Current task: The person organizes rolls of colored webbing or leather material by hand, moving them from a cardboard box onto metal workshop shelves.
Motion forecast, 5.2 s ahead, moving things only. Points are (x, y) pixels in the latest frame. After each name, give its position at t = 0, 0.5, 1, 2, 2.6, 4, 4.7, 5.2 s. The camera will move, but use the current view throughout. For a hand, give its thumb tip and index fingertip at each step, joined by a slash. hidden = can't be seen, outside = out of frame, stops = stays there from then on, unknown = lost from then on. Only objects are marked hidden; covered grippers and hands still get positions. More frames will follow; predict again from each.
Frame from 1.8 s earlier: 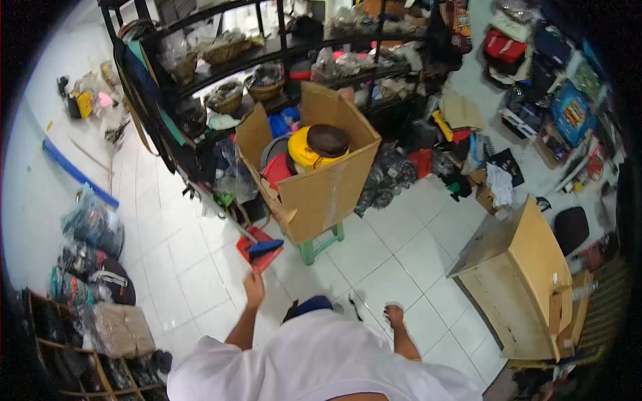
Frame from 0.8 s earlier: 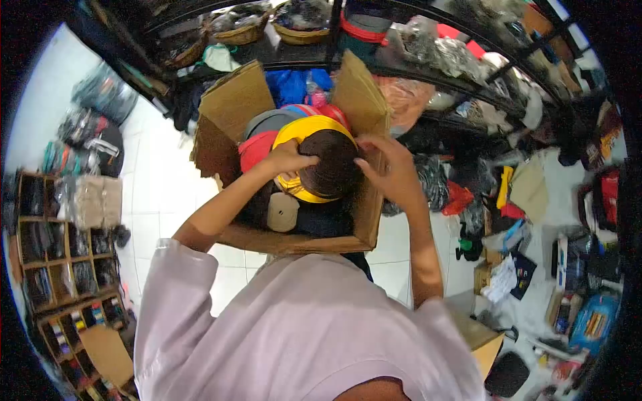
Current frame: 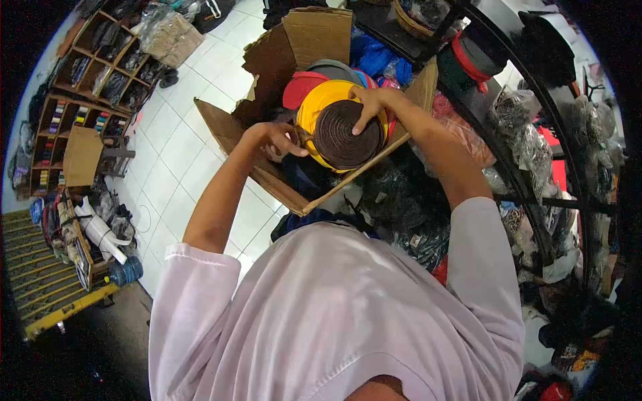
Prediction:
large brown webbing roll: (348, 133) (349, 137) (339, 139) (582, 166) (582, 124) (132, 253) (142, 302) (121, 347)
small brown webbing roll: hidden hidden hidden (334, 104) (258, 75) (352, 118) (341, 126) (341, 126)
left hand: (307, 156)/(290, 147) (344, 142)/(323, 115) (330, 142)/(319, 118) (325, 88)/(318, 77) (245, 62)/(249, 40) (117, 273)/(94, 245) (129, 297)/(114, 287) (118, 352)/(105, 340)
right hand: (358, 134)/(352, 98) (360, 140)/(347, 108) (369, 126)/(351, 112) unknown

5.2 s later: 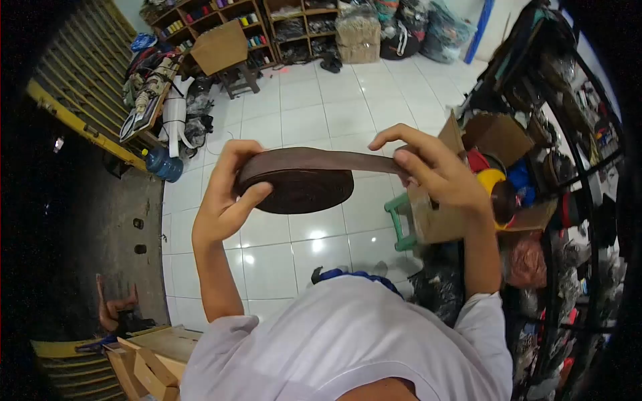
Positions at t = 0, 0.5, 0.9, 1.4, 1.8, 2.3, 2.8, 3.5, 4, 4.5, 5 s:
large brown webbing roll: (296, 183) (254, 180) (309, 117) (353, 159) (382, 142) (395, 139) (310, 140) (335, 149) (433, 172) (556, 231) (587, 235)
left hand: (272, 185)/(262, 152) (206, 187)/(201, 164) (310, 178)/(285, 143) (361, 182)/(363, 115) (353, 125)/(331, 100) (370, 124)/(358, 106) (240, 137)/(244, 122) (318, 134)/(308, 100) (381, 170)/(386, 139) (534, 240)/(526, 209) (586, 220)/(580, 204)
right hand: (390, 156)/(377, 163) (291, 161)/(305, 145) (356, 102)/(362, 101) (357, 172)/(376, 139) (416, 141)/(422, 129) (422, 133)/(428, 123) (335, 136)/(356, 107) (347, 139)/(355, 113) (465, 167)/(469, 150) (580, 253)/(580, 235) (602, 255)/(605, 237)

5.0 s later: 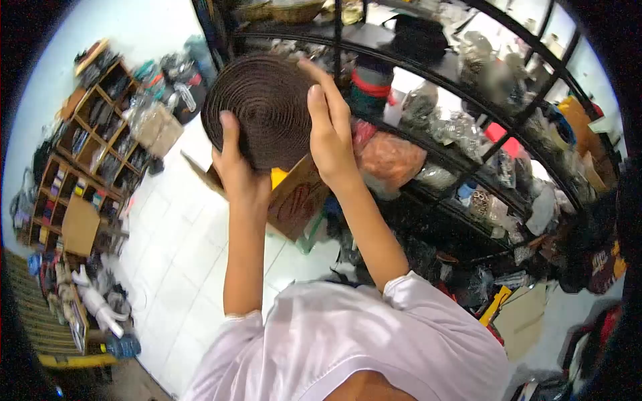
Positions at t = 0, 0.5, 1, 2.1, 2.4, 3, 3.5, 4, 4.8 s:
large brown webbing roll: (263, 112) (250, 75) (293, 145) (302, 158) (304, 160) (296, 136) (283, 112) (281, 144) (278, 137)
small brown webbing roll: (282, 157) (282, 157) (282, 157) (282, 157) (282, 157) (275, 148) (257, 121) (264, 151) (282, 149)
navy blue webbing roll: hidden (256, 200) (256, 200) (255, 197) (223, 147) (233, 148) (279, 162) hidden hidden
left hand: (227, 115)/(238, 104) (222, 76)/(224, 73) (276, 145)/(272, 148) (238, 185)/(251, 187) (207, 143)/(226, 138) (221, 143)/(236, 139) (255, 156)/(271, 144) (259, 124)/(263, 119) (268, 119)/(260, 93)
right hand: (313, 86)/(305, 66) (271, 66)/(272, 49) (291, 130)/(285, 122) (293, 144)/(301, 140) (292, 144)/(309, 145) (288, 118)/(301, 113) (269, 93)/(279, 89) (271, 125)/(283, 127) (393, 21)/(404, 12)

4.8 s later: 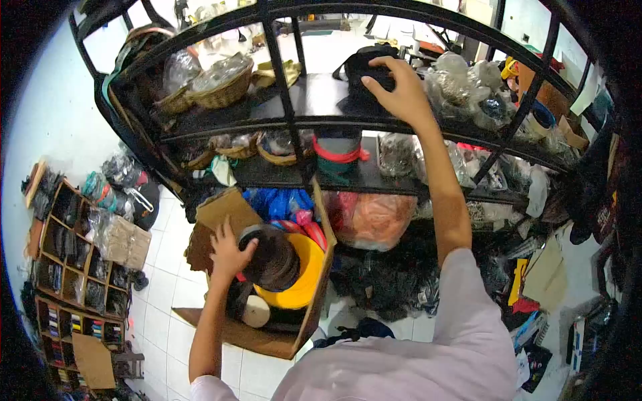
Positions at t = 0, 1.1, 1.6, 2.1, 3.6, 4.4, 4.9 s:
large brown webbing roll: (267, 257) (280, 262) stops
large black webbing roll: (371, 72) (368, 71) (372, 114) (487, 275) (425, 290) (430, 294) (403, 287)
left hand: (248, 243)/(225, 217) (335, 57)/(332, 75) (327, 122)/(331, 125) (439, 297)/(434, 229) outside/(349, 308) (369, 395)/(340, 330) (353, 372)/(355, 309)
right hand: (365, 80)/(374, 62) (390, 71)/(413, 64) (408, 107)/(434, 79) (511, 302)/(528, 237) (498, 376)/(564, 312) (535, 357)/(551, 308) (528, 349)/(535, 303)

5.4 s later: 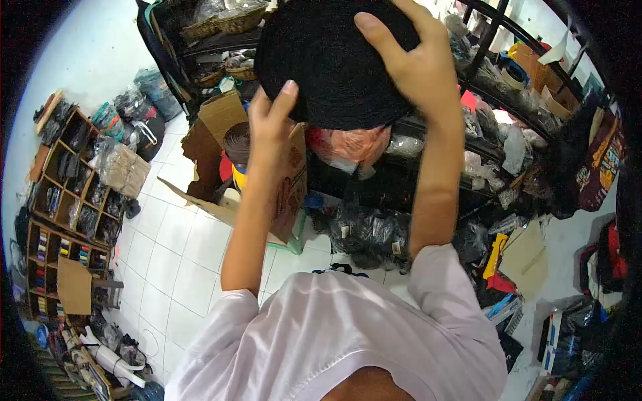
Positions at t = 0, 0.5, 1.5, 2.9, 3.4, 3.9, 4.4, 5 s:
large black webbing roll: (339, 60) (330, 31) (317, 38) (288, 75) (251, 87) (238, 89) (245, 129) (249, 136)
left hand: (280, 80)/(280, 71) (338, 99)/(354, 109) (237, 17)/(265, 1) (207, 76)/(235, 56) (179, 96)/(211, 68) (198, 72)/(207, 77) (229, 116)/(230, 126) (228, 127)/(234, 146)
right hand: (360, 6)/outside (399, 7)/(387, 2) outside (361, 24)/outside (280, 26)/(287, 1) (262, 55)/(267, 41) (246, 115)/(266, 109) (249, 121)/(277, 135)

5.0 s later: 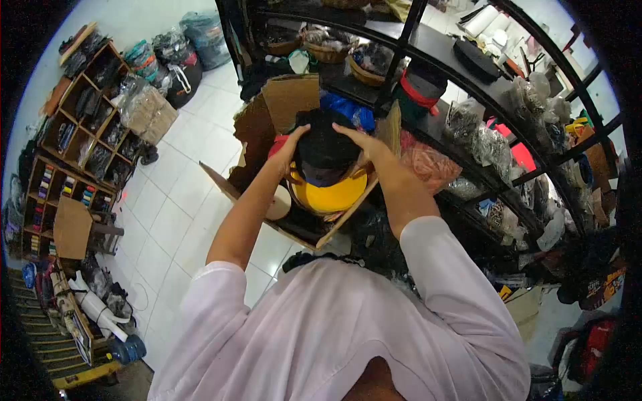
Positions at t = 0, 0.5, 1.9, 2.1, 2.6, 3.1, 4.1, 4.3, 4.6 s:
large brown webbing roll: (325, 174) (325, 174) (539, 215) (536, 159) (506, 62) (495, 51) (490, 45) (497, 48) (498, 51)
small brown webbing roll: hidden hidden (532, 204) (524, 146) (503, 58) hidden hidden hidden (502, 46)
navy blue webbing roll: hidden hidden (547, 152) (543, 108) (519, 49) (509, 42) (503, 32) (507, 32) (508, 35)
large black webbing roll: (326, 141) (329, 144) (516, 232) (509, 168) (492, 74) (484, 62) stops
left hand: (310, 128)/(302, 145) (311, 130)/(320, 140) (483, 158)/(517, 111) (491, 94)/(511, 63) (473, 36)/(488, 26) (466, 21)/(480, 16) (454, 20)/(457, 13) (466, 25)/(463, 17) (460, 78)/(470, 58)
right hand: (334, 127)/(354, 146) (340, 126)/(358, 148) (551, 205)/(563, 140) (541, 153)/(558, 115) (498, 91)/(527, 68) (497, 74)/(515, 50) (484, 66)/(490, 41) (493, 59)/(506, 31) (493, 66)/(512, 66)

